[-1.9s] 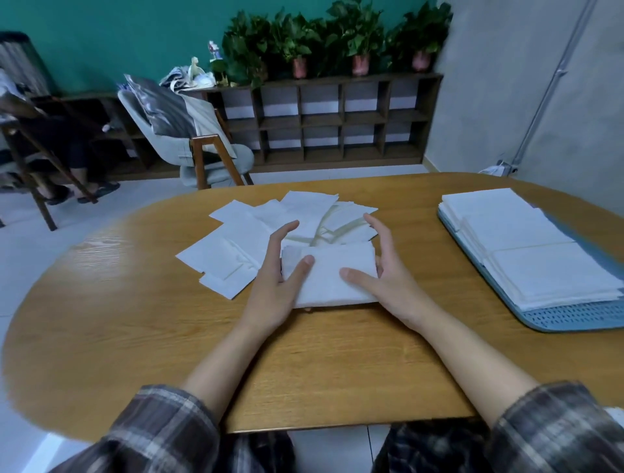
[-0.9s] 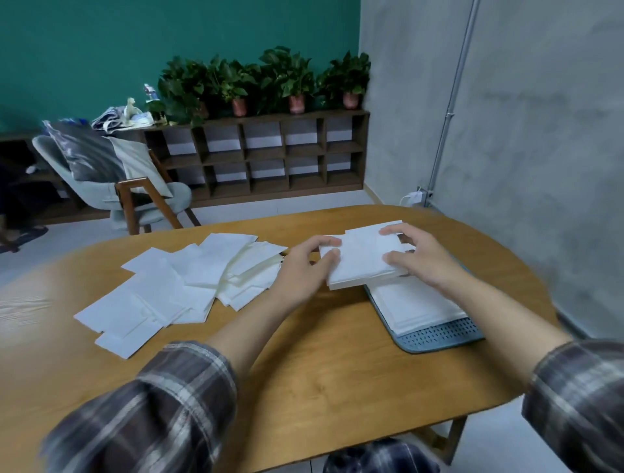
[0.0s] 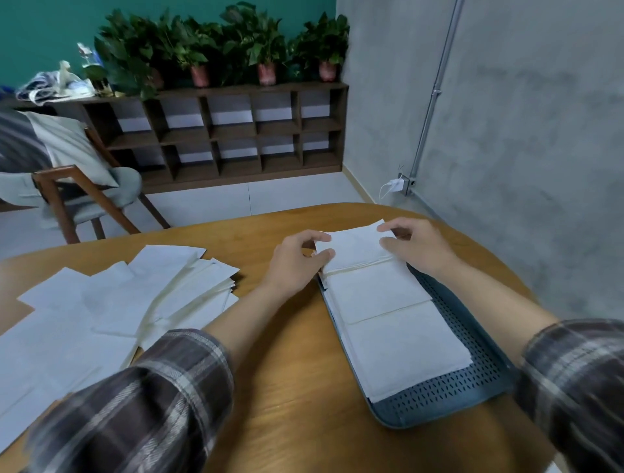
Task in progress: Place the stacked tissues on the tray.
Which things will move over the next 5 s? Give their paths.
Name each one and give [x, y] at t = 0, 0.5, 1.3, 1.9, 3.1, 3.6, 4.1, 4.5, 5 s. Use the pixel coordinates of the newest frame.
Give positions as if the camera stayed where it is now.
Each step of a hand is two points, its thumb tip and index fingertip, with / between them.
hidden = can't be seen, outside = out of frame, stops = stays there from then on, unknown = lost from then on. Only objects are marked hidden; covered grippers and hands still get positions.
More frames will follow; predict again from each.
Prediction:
small stack of white tissues: hidden hidden hidden hidden [144, 319] [151, 325] [182, 345] [210, 341] [235, 317]
loose pile of white tissues: [107, 317] [107, 317] [107, 317] [107, 317] [107, 317] [107, 317] [107, 317] [99, 330] [82, 356]
left hand: [331, 247]/[330, 237] [346, 256]/[335, 230] [342, 255]/[330, 224] [171, 304]/[178, 275] [100, 329]/[111, 337] [109, 320]/[111, 314] [129, 328]/[135, 299] [146, 314]/[154, 301] [131, 334]/[147, 336]
right hand: [381, 240]/[377, 232] [361, 245]/[356, 225] [356, 238]/[353, 213] [239, 283]/[240, 256] [176, 316]/[173, 307] [170, 323]/[157, 301] [201, 323]/[182, 332] [235, 330]/[209, 333] [252, 298]/[236, 307]

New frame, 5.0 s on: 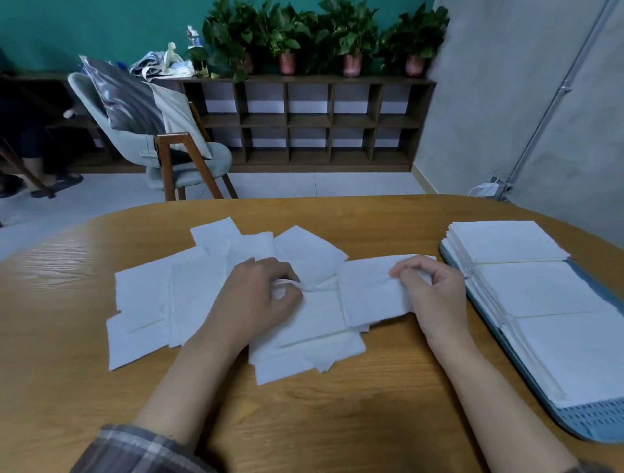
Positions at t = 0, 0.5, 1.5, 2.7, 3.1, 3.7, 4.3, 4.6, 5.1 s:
small stack of white tissues: [384, 288] [382, 263] [323, 287] [321, 287] [357, 265] [338, 280] [324, 291] [323, 292] [328, 276]
loose pile of white tissues: [244, 297] [242, 314] stops
left hand: [293, 284]/[297, 290] [300, 291]/[313, 296] [304, 264]/[305, 253] [298, 259]/[295, 256] [330, 327]/[324, 304] [313, 272]/[317, 267] [313, 266]/[309, 250] [313, 266]/[309, 248] [305, 259]/[296, 231]
right hand: [402, 271]/[391, 276] [399, 270]/[387, 251] [340, 266]/[335, 262] [333, 275]/[328, 258] [371, 263]/[364, 244] [342, 269]/[337, 264] [332, 274]/[346, 221] [332, 274]/[346, 220] [343, 267]/[351, 229]

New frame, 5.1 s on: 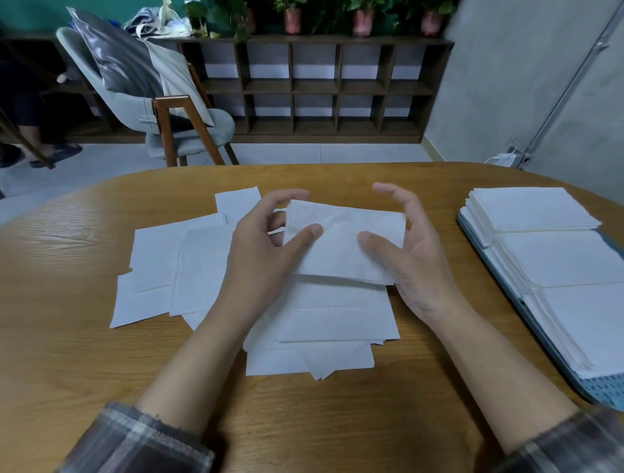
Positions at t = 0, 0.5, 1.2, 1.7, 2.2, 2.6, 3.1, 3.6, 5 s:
small stack of white tissues: [343, 242] [369, 233] [361, 252] [354, 251] [357, 248] [359, 247] [375, 229] [377, 233] [352, 254]
left hand: [319, 223]/[309, 192] [356, 323]/[352, 287] [334, 239]/[334, 217] [338, 236]/[328, 205] [332, 227]/[322, 206] [336, 234]/[317, 196] [331, 225]/[314, 191] [371, 352]/[361, 291] [331, 234]/[317, 203]
right hand: [359, 233]/[369, 191] [383, 236]/[374, 220] [373, 236]/[366, 241] [368, 233]/[382, 193] [367, 235]/[391, 185] [370, 236]/[398, 183] [394, 228]/[384, 213] [396, 236]/[383, 220] [360, 245]/[382, 191]

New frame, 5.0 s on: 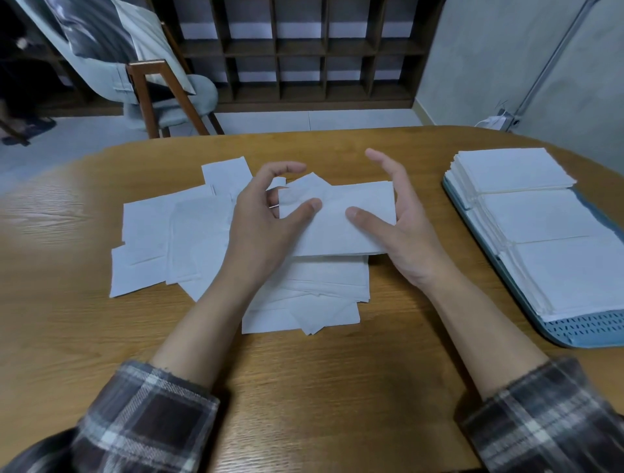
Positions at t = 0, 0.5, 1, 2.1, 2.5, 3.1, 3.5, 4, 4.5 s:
small stack of white tissues: [338, 218] [340, 217] [361, 208] [362, 191] [342, 214] [347, 210] [333, 214] [371, 203] [366, 206]
left hand: [317, 199]/[303, 169] [308, 192]/[308, 173] [362, 300]/[352, 272] [324, 213]/[323, 198] [316, 204]/[300, 177] [313, 195]/[292, 162] [297, 189]/[296, 166] [354, 293]/[340, 264] [339, 258]/[338, 257]
right hand: [346, 210]/[366, 155] [355, 203]/[362, 161] [378, 210]/[365, 192] [366, 195]/[365, 199] [349, 205]/[368, 164] [355, 201]/[377, 150] [355, 208]/[354, 174] [382, 207]/[372, 187] [378, 208]/[365, 189]

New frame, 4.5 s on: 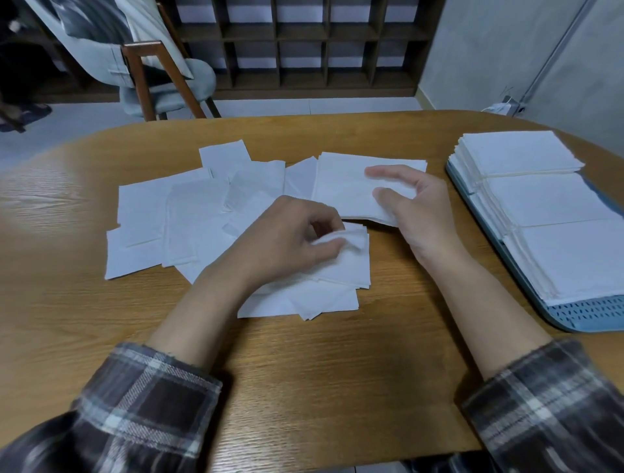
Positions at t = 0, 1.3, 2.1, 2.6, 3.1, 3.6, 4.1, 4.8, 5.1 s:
small stack of white tissues: [368, 188] [345, 196] [345, 193] [372, 182] [372, 178] [350, 189] [346, 193] [341, 191] [370, 185]
single white tissue: hidden [319, 258] [319, 258] [318, 259] [331, 234] [345, 194] [345, 193] hidden hidden
left hand: [339, 241]/[338, 240] [317, 186]/[321, 180] [319, 188]/[298, 133] [333, 238]/[332, 232] [327, 206]/[328, 209] [313, 181]/[312, 168] [308, 181]/[319, 174] [315, 185]/[319, 152] [312, 227]/[315, 207]
right hand: [380, 190]/[367, 170] [360, 187]/[372, 140] [364, 193]/[352, 176] [388, 184]/[377, 163] [385, 165]/[373, 161] [375, 176]/[370, 167] [358, 187]/[379, 130] [357, 192]/[348, 165] [384, 187]/[373, 166]

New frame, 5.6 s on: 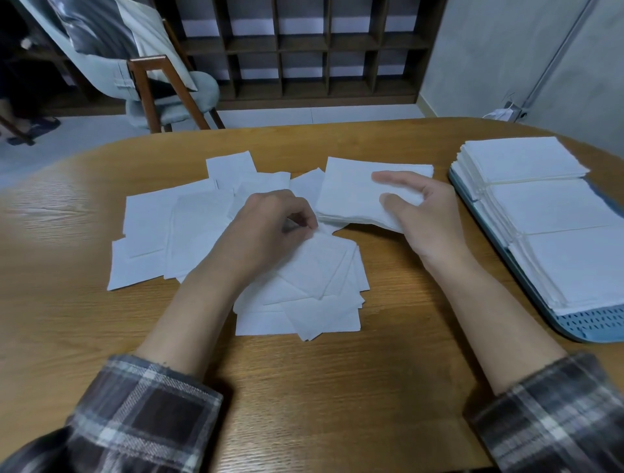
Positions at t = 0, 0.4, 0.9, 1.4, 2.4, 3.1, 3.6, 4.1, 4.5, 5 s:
small stack of white tissues: [371, 193] [377, 190] [373, 190] [363, 191] [340, 209] [351, 203] [360, 197] [364, 197] [359, 188] [347, 205]
single white tissue: hidden hidden [317, 266] [324, 242] [340, 209] hidden hidden hidden hidden hidden
single white tissue: hidden hidden hidden hidden [329, 265] [329, 265] [329, 265] [333, 254] [340, 209] [347, 204]
left hand: [305, 231]/[313, 229] [313, 218]/[321, 216] [340, 290]/[348, 260] [331, 229]/[339, 239] [314, 190]/[318, 187] [288, 147]/[314, 144] [338, 218]/[325, 173] [340, 257]/[341, 254] [329, 196]/[327, 176] [304, 191]/[324, 187]
right hand: [387, 195]/[374, 174] [390, 193]/[377, 172] [390, 193]/[377, 170] [381, 186]/[369, 170] [355, 197]/[360, 156] [364, 192]/[383, 140] [375, 196]/[366, 177] [376, 195]/[364, 181] [368, 186]/[363, 192] [359, 193]/[363, 152]

